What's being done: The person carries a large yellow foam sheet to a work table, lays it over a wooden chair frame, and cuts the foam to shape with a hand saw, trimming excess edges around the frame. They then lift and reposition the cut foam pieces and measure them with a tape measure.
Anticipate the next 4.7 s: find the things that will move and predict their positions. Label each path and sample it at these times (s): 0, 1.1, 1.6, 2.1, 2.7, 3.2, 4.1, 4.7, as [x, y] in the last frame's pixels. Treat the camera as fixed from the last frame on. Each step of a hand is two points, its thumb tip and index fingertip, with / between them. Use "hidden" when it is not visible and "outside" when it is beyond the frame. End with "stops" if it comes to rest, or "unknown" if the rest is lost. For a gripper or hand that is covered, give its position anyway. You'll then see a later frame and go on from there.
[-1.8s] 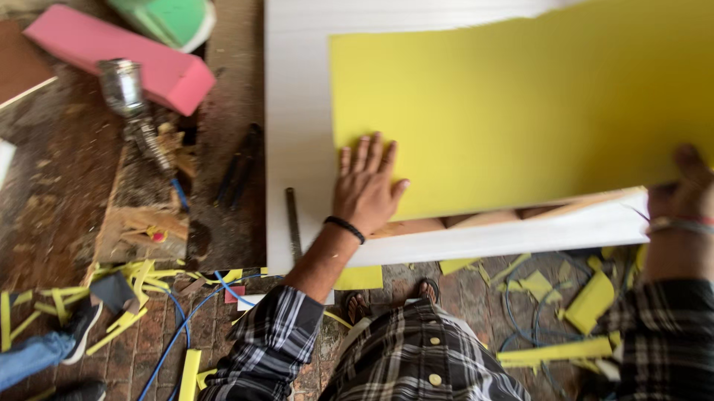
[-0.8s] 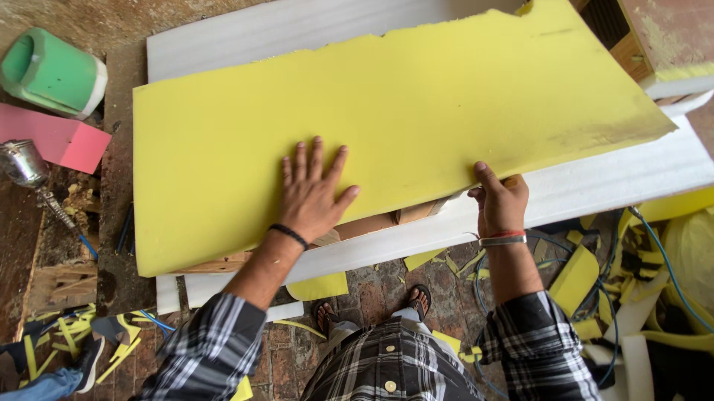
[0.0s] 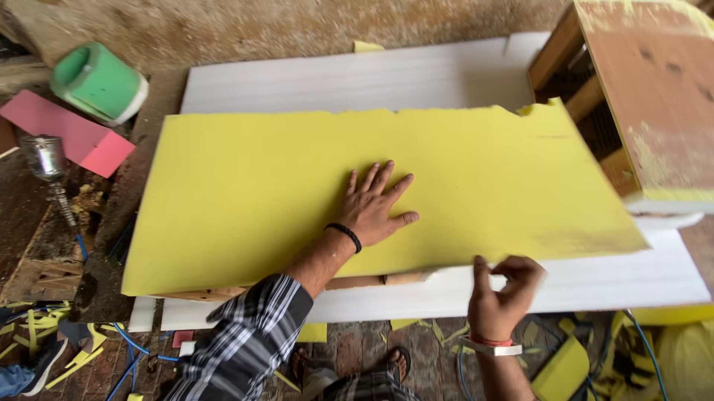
large yellow foam sheet: [346, 189] [335, 205] [308, 176] [270, 190] [302, 210] stops
long metal saw blade: [156, 323] [156, 323] [156, 323] [151, 290] [40, 256] [504, 189] [491, 300] [548, 316]
left hand: [413, 215]/[405, 173] [365, 172]/[357, 135] [210, 227]/[179, 199] [156, 309]/[133, 305] [128, 328]/[144, 314] [431, 248]/[425, 212] [432, 226]/[426, 190] [439, 226]/[433, 189]
right hand: [472, 250]/[498, 250] [376, 118]/[386, 108] [352, 133]/[361, 101] [187, 283]/[192, 232] [184, 324]/[195, 301] [487, 270]/[486, 257] [516, 378]/[515, 347] outside/[543, 399]

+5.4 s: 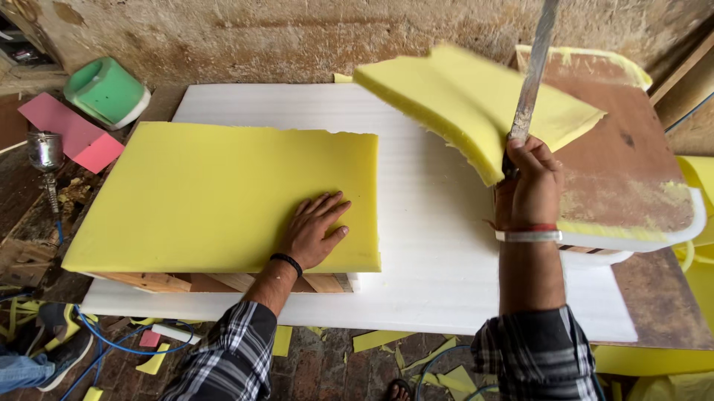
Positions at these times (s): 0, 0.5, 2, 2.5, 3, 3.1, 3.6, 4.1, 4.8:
long metal saw blade: [533, 72] [502, 226] outside outside outside outside outside [164, 336] [158, 303]
wide yellow foam offcut: [474, 106] [435, 247] outside outside outside outside outside hidden hidden
left hand: [345, 228]/[346, 203] [335, 265]/[336, 261] outside outside outside outside outside [123, 362]/[140, 346] [113, 335]/[121, 320]
right hand: [511, 151]/[512, 155] [464, 338]/[463, 324] outside outside outside outside outside [216, 344]/[215, 332] [196, 326]/[196, 316]

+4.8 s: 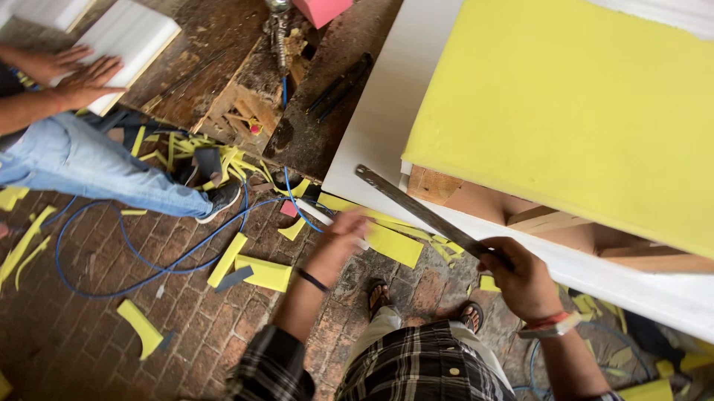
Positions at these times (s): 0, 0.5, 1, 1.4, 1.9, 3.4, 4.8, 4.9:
large yellow foam sheet: [580, 117] [580, 117] [580, 117] [580, 117] [580, 117] [580, 117] [652, 188] [665, 200]
long metal saw blade: [424, 214] [453, 224] [450, 236] [445, 242] [432, 249] [650, 146] [688, 58] outside
left hand: [364, 228]/[357, 211] [322, 197]/[311, 180] [312, 178]/[314, 172] [340, 190]/[365, 184] [322, 201]/[350, 194] [595, 208]/[592, 164] [568, 281]/[584, 237] [536, 260]/[565, 230]
right hand: [483, 260]/[479, 247] [507, 278]/[505, 266] [511, 291]/[512, 277] [521, 290]/[534, 281] [524, 301]/[534, 294] [681, 231]/[690, 226] outside outside

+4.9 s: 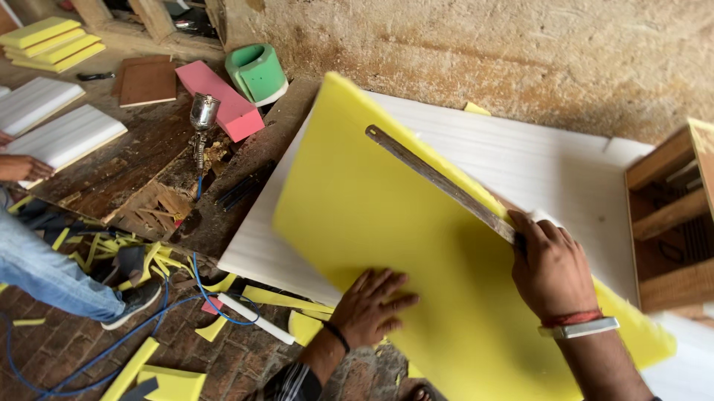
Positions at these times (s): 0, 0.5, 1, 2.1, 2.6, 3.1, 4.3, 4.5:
large yellow foam sheet: [446, 256] [366, 235] [319, 186] [332, 170] [331, 176] [326, 189] [308, 241] [298, 260]
wooden chair frame: hidden [439, 214] [389, 214] [386, 225] stops
long metal saw blade: [441, 182] [567, 226] [415, 286] [352, 242] [329, 240] [315, 250] [321, 298] [315, 301]
left hand: [396, 322]/[413, 292] [371, 299]/[375, 268] [305, 262]/[304, 229] [292, 251]/[273, 244] [288, 250]/[271, 245] [288, 253]/[271, 252] [274, 293]/[254, 284] [272, 292]/[247, 280]
right hand: [510, 239]/[504, 214] [556, 298]/[548, 278] [447, 320]/[448, 313] [411, 266]/[397, 247] [398, 265]/[384, 248] [390, 281]/[378, 265] [387, 330]/[372, 308] [385, 330]/[371, 312]

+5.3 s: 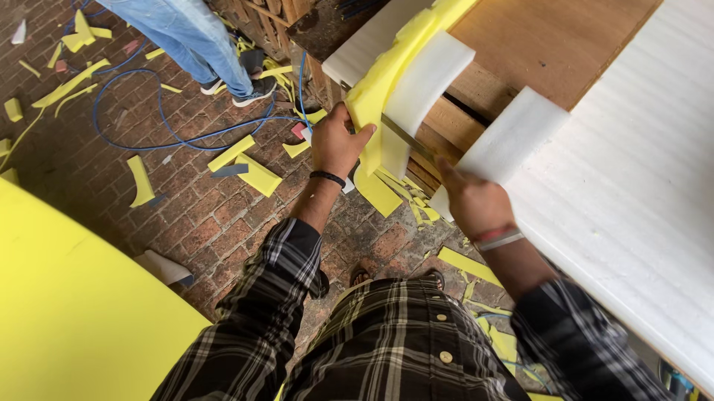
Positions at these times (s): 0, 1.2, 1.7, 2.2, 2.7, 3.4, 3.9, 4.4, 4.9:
large yellow foam sheet: [424, 33] [417, 50] [410, 55] [410, 55] [410, 55] outside outside outside outside
long metal saw blade: [404, 136] [414, 175] [404, 173] [397, 171] [407, 185] [516, 69] [478, 36] [462, 29] [479, 69]
curved yellow foam offcut: hidden [373, 117] [362, 125] [349, 130] [322, 140] [238, 162] stops
left hand: [374, 126]/[358, 109] [371, 144]/[363, 132] [362, 146]/[355, 133] [351, 154]/[344, 142] [326, 160]/[317, 153] [405, 71]/[401, 51] [399, 44]/[393, 40] [409, 44]/[398, 37] [414, 46]/[400, 43]
right hand: [463, 191]/[450, 165] [456, 215]/[435, 183] [443, 209]/[427, 185] [431, 208]/[424, 189] [433, 213]/[426, 198] [564, 156]/[561, 153] [551, 106]/[548, 97] [530, 89]/[525, 57] [540, 113]/[529, 84]

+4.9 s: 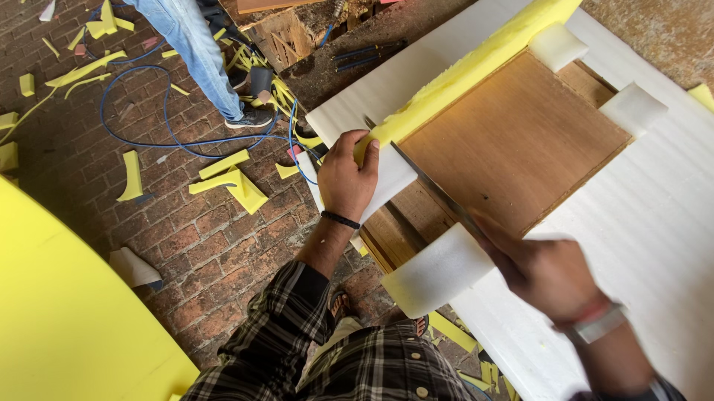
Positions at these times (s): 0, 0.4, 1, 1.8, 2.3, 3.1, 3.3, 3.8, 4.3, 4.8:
large yellow foam sheet: [452, 84] [443, 90] [456, 83] [456, 80] [464, 78] [495, 39] [512, 19] [508, 23] [499, 29] [499, 31]
long metal saw blade: [430, 184] [490, 238] [389, 171] [410, 167] [463, 183] [583, 51] [564, 49] [549, 41] [556, 70] [547, 81]
left hand: [375, 141]/[364, 133] [343, 114]/[346, 104] [384, 130]/[387, 118] [387, 128]/[388, 122] [388, 131]/[381, 116] [490, 71]/[472, 39] [506, 46]/[480, 29] [504, 37]/[480, 19] [498, 41]/[473, 26] [502, 44]/[477, 31]
right hand: [482, 244]/[475, 212] [538, 288]/[523, 256] [487, 224]/[465, 207] [491, 223]/[471, 196] [566, 244]/[546, 224] [641, 129]/[633, 121] [624, 122]/[629, 106] [602, 117]/[601, 82] [605, 121]/[594, 93] [597, 126]/[587, 102]

